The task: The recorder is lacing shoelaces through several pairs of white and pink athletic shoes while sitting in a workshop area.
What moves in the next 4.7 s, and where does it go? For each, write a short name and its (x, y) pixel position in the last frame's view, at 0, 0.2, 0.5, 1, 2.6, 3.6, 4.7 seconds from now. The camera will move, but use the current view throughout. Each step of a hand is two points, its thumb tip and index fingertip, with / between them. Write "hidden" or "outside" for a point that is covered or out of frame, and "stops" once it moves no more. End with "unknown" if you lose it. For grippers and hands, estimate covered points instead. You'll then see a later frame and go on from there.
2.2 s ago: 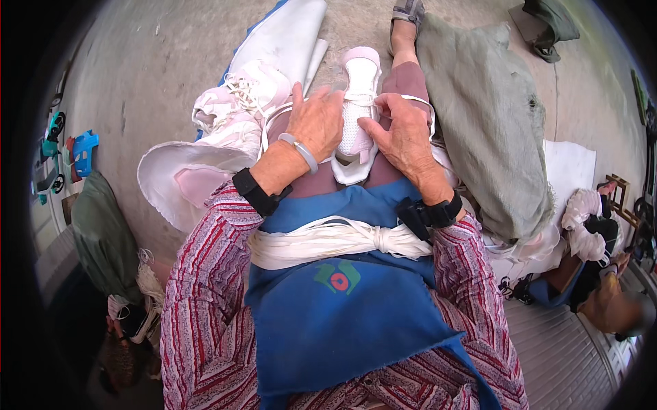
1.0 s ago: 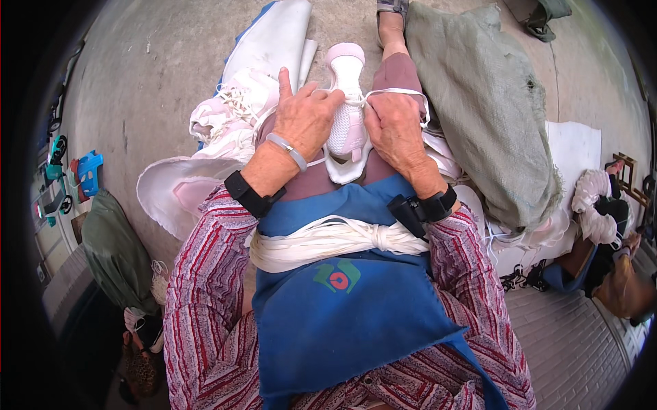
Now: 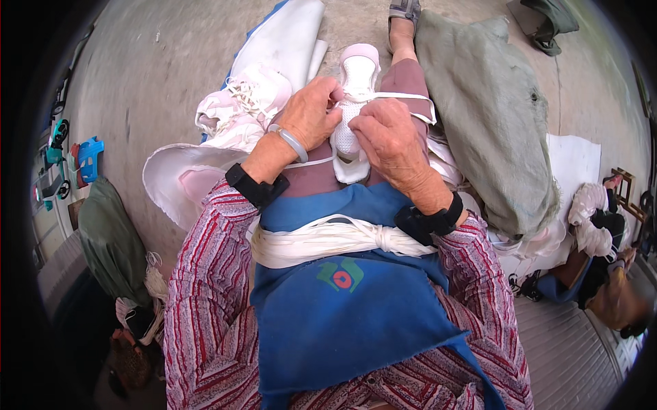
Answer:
white flat shoelace: (374, 96) (374, 96) (381, 93) (380, 95) (441, 141) (367, 104) (363, 103)
left hand: (340, 107)/(338, 95) (336, 107)/(329, 98) (334, 103)/(331, 96) (338, 106)/(333, 100) (374, 68)/(359, 60) (336, 98)/(334, 97) (344, 97)/(343, 90)
right hand: (359, 134)/(357, 128) (326, 177)/(327, 170) (346, 108)/(352, 103) (352, 112)/(356, 106) (605, 249)/(599, 255) (362, 131)/(366, 122) (368, 102)/(376, 90)

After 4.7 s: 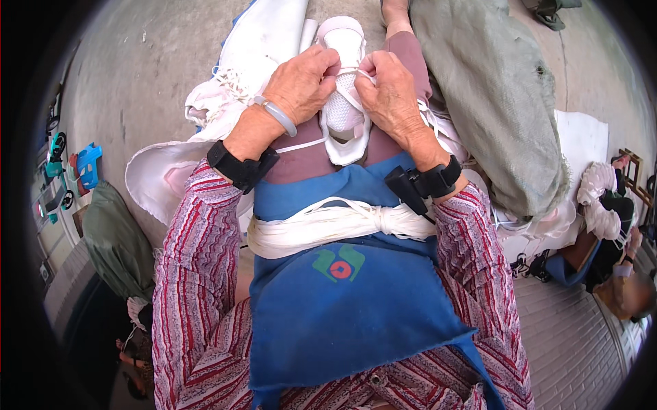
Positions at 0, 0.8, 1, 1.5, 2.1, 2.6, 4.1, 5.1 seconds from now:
white flat shoelace: (351, 80) (350, 85) (357, 93) (354, 100) (358, 106) (359, 119) (349, 138) (353, 132)
left hand: (331, 75)/(329, 69) (358, 63)/(330, 57) (344, 87)/(327, 96) (337, 118)/(348, 122) (333, 111)/(349, 106) (342, 132)/(368, 145) (355, 177)/(355, 185) (349, 141)/(356, 151)
right hand: (357, 79)/(364, 65) (339, 110)/(348, 105) (364, 103)/(380, 104) (369, 113)/(379, 108) (372, 117)/(384, 114) (365, 135)/(381, 135) (367, 128)/(357, 125) (356, 132)/(358, 136)

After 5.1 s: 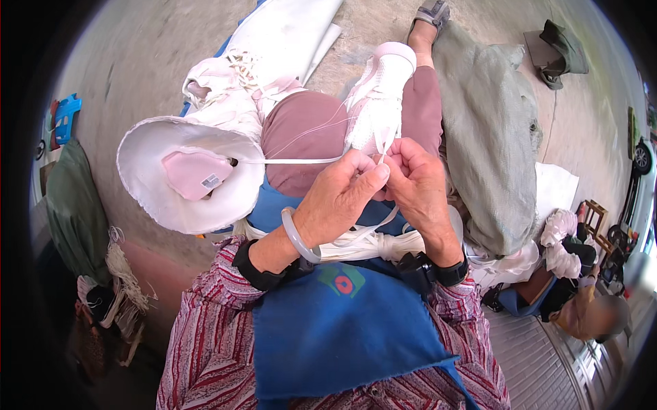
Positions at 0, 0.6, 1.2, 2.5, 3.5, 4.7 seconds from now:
white flat shoelace: (380, 159) (363, 194) (402, 118) (380, 106) (379, 111) (375, 106)
left hand: (382, 170)/(377, 178) (339, 127)/(354, 146) unknown
right hand: (380, 159)/(380, 162) (390, 161)/(387, 159) (458, 139)/(446, 145) (470, 142)/(468, 141) (422, 175)/(423, 171) (411, 125)/(411, 121)

